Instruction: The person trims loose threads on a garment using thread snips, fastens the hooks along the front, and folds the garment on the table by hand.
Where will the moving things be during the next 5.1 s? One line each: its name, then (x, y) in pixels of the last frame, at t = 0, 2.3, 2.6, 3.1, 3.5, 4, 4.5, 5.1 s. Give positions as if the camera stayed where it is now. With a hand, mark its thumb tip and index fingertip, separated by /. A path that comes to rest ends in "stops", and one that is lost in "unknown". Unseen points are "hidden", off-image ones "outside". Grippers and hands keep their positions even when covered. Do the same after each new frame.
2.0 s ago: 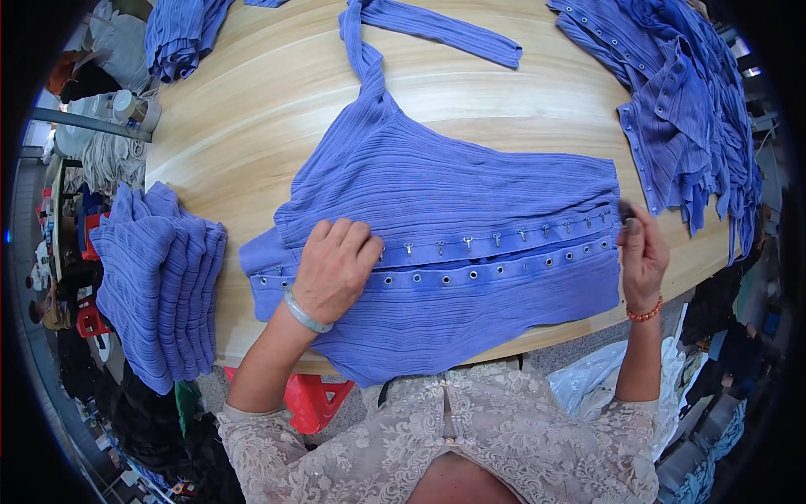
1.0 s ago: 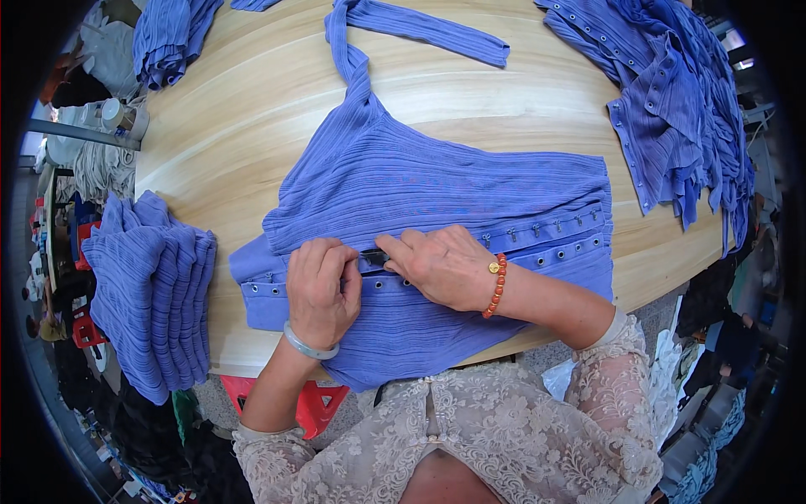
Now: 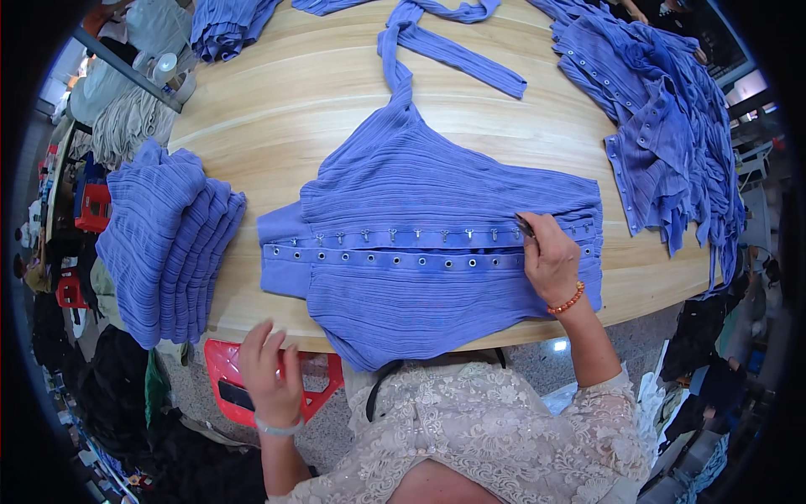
small black thread snips: (524, 227) hidden (228, 273) stops
left hand: (295, 349)/(279, 332) (261, 265)/(257, 250) (284, 248)/(284, 229) (289, 250)/(286, 247) (282, 254)/(280, 249) (280, 256)/(279, 250) (275, 255)/(272, 251) (276, 250)/(274, 247)
right hand: (527, 235)/(523, 215) (339, 331)/(335, 320) (305, 265)/(310, 250) (303, 266)/(308, 259) (296, 261)/(303, 254) (294, 262)/(303, 255) (290, 258)/(297, 252) (291, 254)/(296, 250)

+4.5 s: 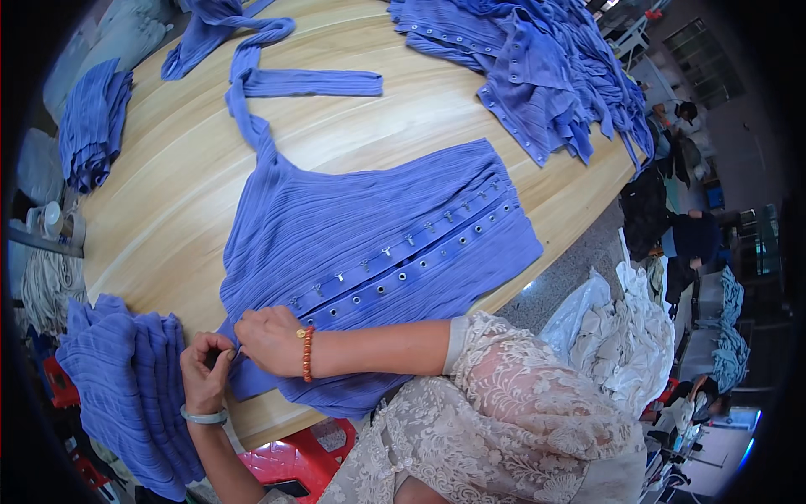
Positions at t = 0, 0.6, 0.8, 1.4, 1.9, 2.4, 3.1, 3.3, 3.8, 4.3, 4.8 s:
blue ribbed halter top with hooks: (361, 268) (365, 266) (367, 266) (360, 272) (336, 291) (335, 288) (335, 288) (333, 286) (341, 286) (346, 276) (343, 283)
left hand: (231, 353)/(227, 351) (230, 347)/(227, 345) (231, 344)/(226, 344) (233, 341)/(229, 342) (243, 339)/(239, 336) (260, 334)/(262, 327) (255, 338)/(255, 333) (263, 327)/(259, 316) (278, 322)/(276, 316) (274, 326)/(271, 320) (289, 317)/(284, 305)
right hand: (246, 349)/(249, 340) (245, 345)/(247, 339) (244, 342)/(246, 337) (247, 344)/(248, 339) (289, 342)/(290, 334) (281, 335)/(282, 327) (293, 337)/(295, 326) (308, 337)/(307, 326) (293, 328)/(293, 318) (286, 326)/(292, 316) (321, 324)/(320, 317)

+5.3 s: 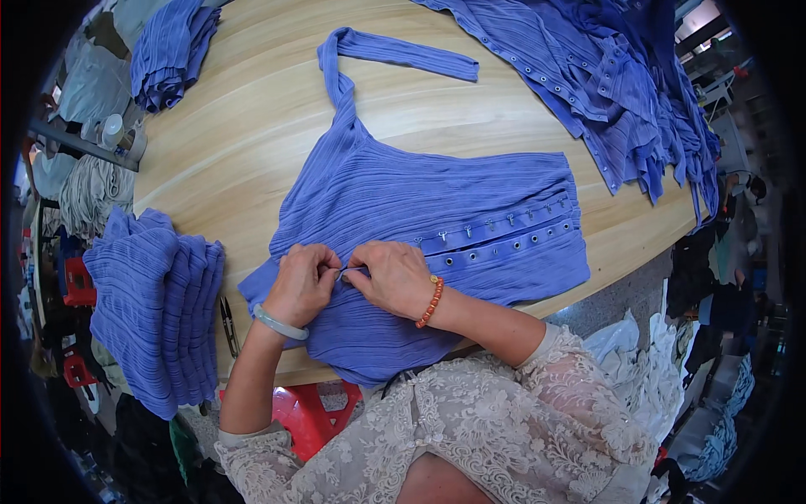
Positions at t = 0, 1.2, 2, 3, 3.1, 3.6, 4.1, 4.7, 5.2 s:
blue ribbed halter top with hooks: (399, 253) (400, 257) (415, 242) (401, 254) (402, 251) (389, 251) (397, 252) (400, 247) (397, 244)
left hand: (331, 272)/(333, 269) (355, 267)/(360, 263) (343, 269)/(343, 265) (376, 259)/(377, 246) (375, 259)/(379, 251) (380, 261)/(381, 257) (371, 258)/(371, 252) (396, 256)/(399, 251) (397, 251)/(395, 249)
right hand: (349, 274)/(356, 266) (373, 271)/(381, 262) (360, 273)/(370, 267) (397, 275)/(400, 266) (397, 268)/(400, 260) (397, 263)/(404, 258) (419, 279)/(423, 270) (418, 263)/(421, 258) (412, 260)/(419, 253)

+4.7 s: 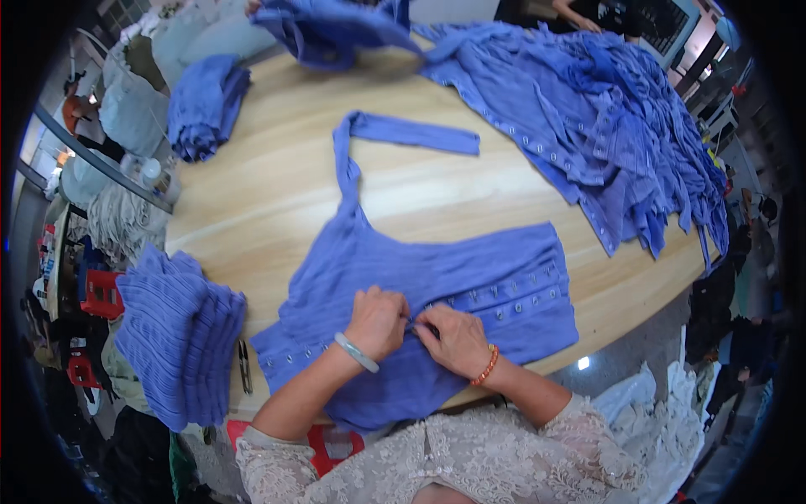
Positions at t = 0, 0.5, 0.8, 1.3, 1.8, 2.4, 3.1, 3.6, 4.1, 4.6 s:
blue ribbed halter top with hooks: (403, 312) (402, 309) (402, 308) (412, 315) (414, 313) (415, 310) (427, 310) (423, 313) (420, 319) (389, 326)
left hand: (400, 320)/(402, 315) (401, 316)/(400, 313) (397, 313)/(395, 311) (418, 317)/(420, 311) (417, 319)/(418, 317) (415, 313)/(414, 313) (413, 318)/(411, 317) (413, 319)/(414, 318) (376, 326)/(376, 312) (249, 371)/(233, 361)
right hand: (418, 328)/(422, 323) (414, 325)/(421, 318) (431, 334)/(435, 328) (439, 336)/(442, 331) (431, 330)/(440, 322) (442, 337)/(445, 330) (441, 326)/(444, 317) (442, 323)/(443, 318) (443, 316)/(445, 312) (452, 304)/(451, 302)

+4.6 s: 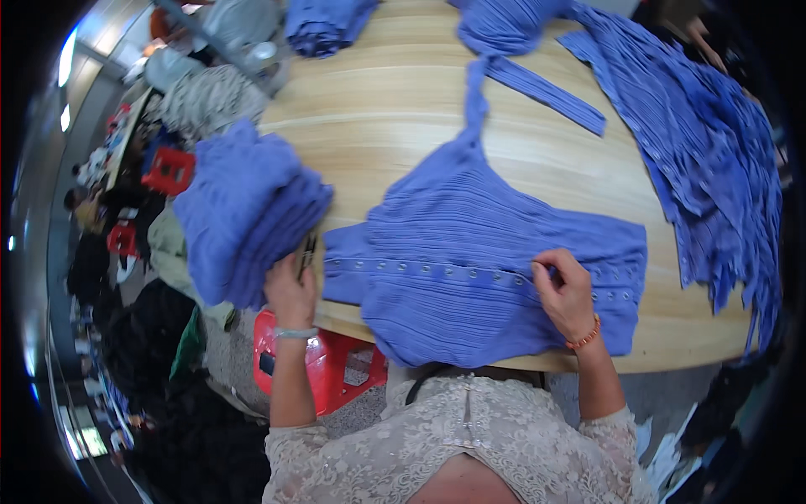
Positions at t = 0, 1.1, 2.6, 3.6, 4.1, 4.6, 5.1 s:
small black thread snips: (306, 256) (566, 313) (537, 295) (535, 289) (489, 284) (482, 286) (508, 286)
blue ribbed halter top with hooks: (471, 265) (519, 270) (512, 270) (510, 267) stops
left hand: (304, 269)/(291, 255) (494, 303)/(502, 292) (503, 279)/(520, 268) (490, 268)/(495, 266) (495, 273)/(501, 268) (495, 275)/(503, 268) (481, 289)/(486, 282)
right hand: (539, 265)/(538, 262) (570, 309)/(559, 290) (559, 304)/(566, 273) (556, 299)/(563, 270) (522, 295)/(525, 268) (518, 290)/(518, 271) (531, 295)/(533, 270)

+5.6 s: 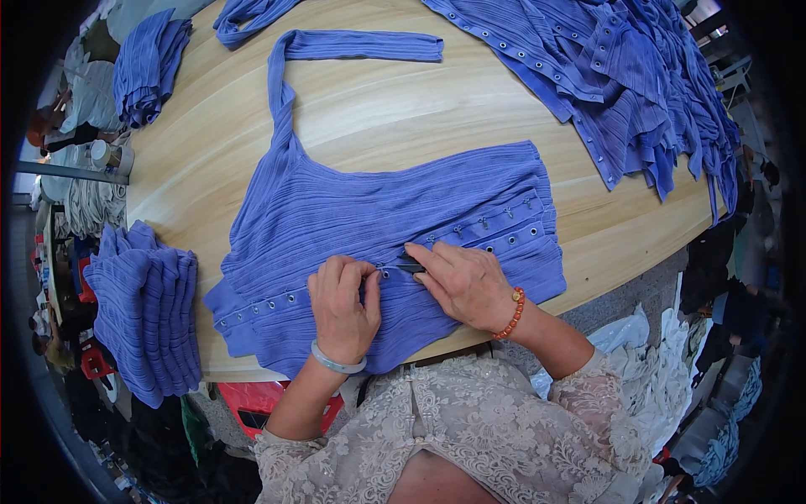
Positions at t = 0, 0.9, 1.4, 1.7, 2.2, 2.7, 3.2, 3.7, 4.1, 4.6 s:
small black thread snips: (411, 265) (398, 269) (389, 270) (470, 250) (374, 376) (337, 357) (191, 320) (198, 321) (208, 325) (208, 325)
left hand: (377, 278)/(370, 270) (369, 280)/(370, 273) (375, 286)/(377, 281) (291, 352)/(287, 355) (382, 382)/(371, 353) (348, 359)/(354, 343) (194, 324)/(181, 317) (198, 331)/(189, 319) (279, 305)/(277, 285) (396, 257)/(398, 239)
right hand: (422, 277)/(412, 247) (410, 281)/(399, 251) (404, 282)/(389, 256) (456, 259)/(463, 227) (393, 373)/(382, 368) (419, 292)/(420, 279) (415, 300)/(417, 290) (412, 304)/(412, 293) (419, 300)/(423, 293) (417, 286)/(422, 270)

